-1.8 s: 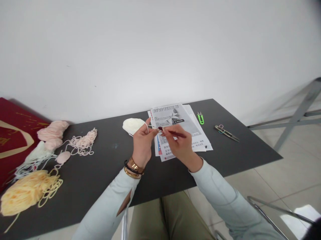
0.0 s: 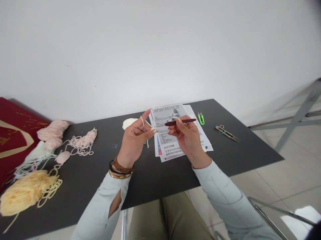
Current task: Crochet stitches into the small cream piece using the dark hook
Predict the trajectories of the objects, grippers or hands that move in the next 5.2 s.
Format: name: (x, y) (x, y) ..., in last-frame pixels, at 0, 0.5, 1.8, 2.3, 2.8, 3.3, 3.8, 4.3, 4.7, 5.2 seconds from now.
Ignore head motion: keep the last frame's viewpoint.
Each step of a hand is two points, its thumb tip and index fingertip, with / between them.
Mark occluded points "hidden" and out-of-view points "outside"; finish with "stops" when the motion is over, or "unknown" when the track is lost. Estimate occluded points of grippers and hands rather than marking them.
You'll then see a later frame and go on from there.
dark red crochet hook: (178, 122) (179, 122) (178, 124) (178, 124) (179, 126) (178, 132) (180, 127) (177, 125) stops
small cream crochet piece: (155, 131) (155, 130) (155, 130) (155, 131) (154, 129) (153, 128) (154, 127) (156, 132) (157, 135) (157, 137)
left hand: (156, 131)/(150, 110) (157, 131)/(149, 110) (156, 132)/(139, 104) (157, 133)/(139, 104) (158, 131)/(132, 103) (156, 130)/(127, 104) (156, 129)/(125, 104) (157, 132)/(137, 103) (160, 135)/(140, 103) (161, 138)/(142, 104)
right hand: (178, 119)/(177, 122) (179, 120)/(179, 122) (178, 117)/(179, 125) (177, 117)/(179, 124) (176, 122)/(177, 127) (172, 131)/(174, 130) (178, 122)/(178, 126) (177, 119)/(180, 126) stops

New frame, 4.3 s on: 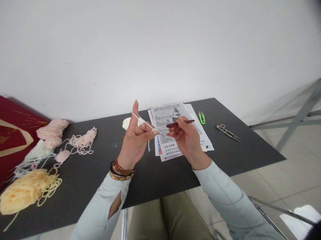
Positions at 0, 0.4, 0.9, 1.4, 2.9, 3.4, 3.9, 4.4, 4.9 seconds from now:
dark red crochet hook: (178, 124) (178, 124) (177, 125) (176, 126) (173, 126) (173, 127) (173, 128) (171, 129) (169, 127)
small cream crochet piece: (156, 131) (157, 134) (158, 136) (158, 139) (158, 136) (159, 138) (158, 140) (159, 141) (161, 132)
left hand: (158, 131)/(137, 102) (160, 134)/(140, 102) (161, 138)/(142, 102) (161, 141)/(145, 104) (161, 137)/(144, 104) (162, 141)/(147, 104) (161, 142)/(148, 104) (161, 144)/(151, 105) (160, 133)/(141, 104)
right hand: (178, 118)/(180, 125) (179, 118)/(180, 125) (179, 118)/(179, 126) (178, 120)/(178, 127) (173, 121)/(174, 125) (172, 120)/(175, 124) (172, 121)/(176, 125) (171, 121)/(173, 128) (170, 120)/(171, 124)

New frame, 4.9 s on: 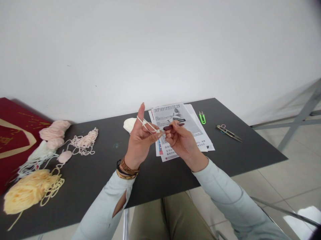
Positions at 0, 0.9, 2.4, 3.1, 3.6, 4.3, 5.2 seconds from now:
dark red crochet hook: (171, 127) (170, 127) (170, 125) (173, 129) (179, 125) (182, 124) (181, 124)
small cream crochet piece: (162, 132) (159, 132) (161, 131) (156, 130) (156, 128) (156, 130) (157, 134)
left hand: (161, 133)/(142, 105) (161, 132)/(153, 109) (162, 129)/(144, 107) (158, 130)/(152, 109) (157, 128)/(145, 105) (157, 130)/(146, 104) (158, 136)/(154, 108)
right hand: (171, 121)/(172, 125) (171, 123)/(171, 127) (170, 122)/(169, 124) (170, 130)/(168, 127) (177, 123)/(174, 121) (182, 123)/(178, 122) (183, 119)/(177, 122)

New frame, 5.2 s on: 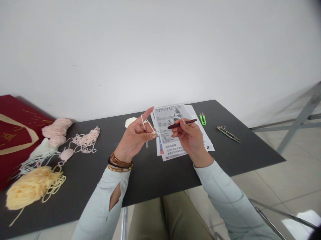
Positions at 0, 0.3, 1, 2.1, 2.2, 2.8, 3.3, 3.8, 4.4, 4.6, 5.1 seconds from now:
dark red crochet hook: (179, 124) (180, 125) (180, 125) (171, 125) (170, 125) (170, 125) (169, 125) (170, 126) (174, 127) (174, 127) (177, 131)
small cream crochet piece: (155, 134) (154, 134) (155, 136) (160, 131) (160, 131) (162, 133) (161, 133) stops
left hand: (156, 135)/(153, 108) (155, 136)/(153, 108) (156, 139)/(154, 110) (162, 131)/(159, 114) (163, 133)/(160, 114) (164, 132)/(159, 113) (163, 131)/(149, 108) (163, 132)/(161, 115) (164, 133)/(161, 115) (162, 135)/(162, 116) (160, 136)/(162, 117)
right hand: (180, 120)/(175, 123) (182, 122)/(178, 124) (181, 120)/(177, 124) (168, 122)/(167, 124) (168, 123)/(167, 124) (167, 122)/(166, 124) (166, 124)/(165, 125) (167, 123)/(167, 126) (163, 128)/(163, 130) (162, 130)/(163, 130) (162, 132)/(165, 132)

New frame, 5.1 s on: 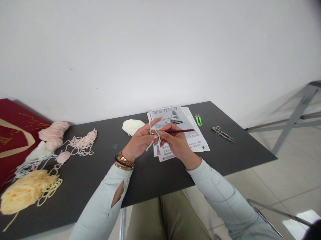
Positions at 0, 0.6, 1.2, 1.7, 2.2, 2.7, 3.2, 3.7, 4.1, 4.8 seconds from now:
dark red crochet hook: (175, 131) (174, 133) (175, 137) (173, 134) (173, 135) (170, 129) (171, 126) (168, 130) (170, 128) (170, 126)
small cream crochet piece: (158, 135) (156, 135) (155, 135) (152, 136) (150, 136) (151, 136) (152, 131) (165, 140) (166, 139) (164, 137)
cream yarn ball: (132, 127) (132, 127) (132, 127) (132, 127) (132, 127) (132, 127) (132, 127) (132, 127) (135, 125) (157, 138)
left hand: (158, 136)/(160, 118) (157, 137)/(161, 119) (156, 134)/(156, 115) (152, 136)/(155, 115) (148, 137)/(154, 113) (148, 137)/(151, 112) (151, 132)/(144, 108) (149, 132)/(150, 135) (148, 123)/(149, 126) (144, 117)/(160, 121)
right hand: (160, 132)/(163, 132) (159, 134)/(161, 134) (157, 135)/(160, 135) (161, 132)/(165, 132) (161, 134)/(164, 133) (167, 128)/(163, 127) (167, 126)/(166, 125) (167, 125)/(167, 129) (168, 124)/(169, 129) (169, 123)/(169, 128)

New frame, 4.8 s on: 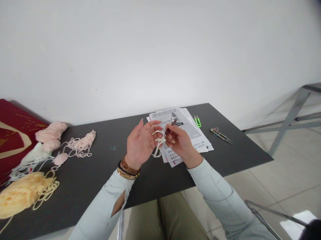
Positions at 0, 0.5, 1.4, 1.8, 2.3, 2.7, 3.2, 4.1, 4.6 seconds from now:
small cream crochet piece: (163, 139) (165, 139) (166, 139) (166, 138) (161, 132) (158, 131) stops
left hand: (144, 119)/(159, 123) (150, 122)/(159, 130) (158, 134)/(161, 134) (164, 140)/(171, 134) (162, 132)/(159, 122) (158, 131)/(153, 116) (159, 133)/(153, 118) (160, 133)/(152, 118) (159, 132)/(152, 115)
right hand: (168, 126)/(168, 130) (168, 126)/(167, 130) (166, 127)/(168, 133) (166, 126)/(170, 134) (169, 123)/(170, 127) (168, 125)/(166, 124) (167, 125)/(165, 125) stops

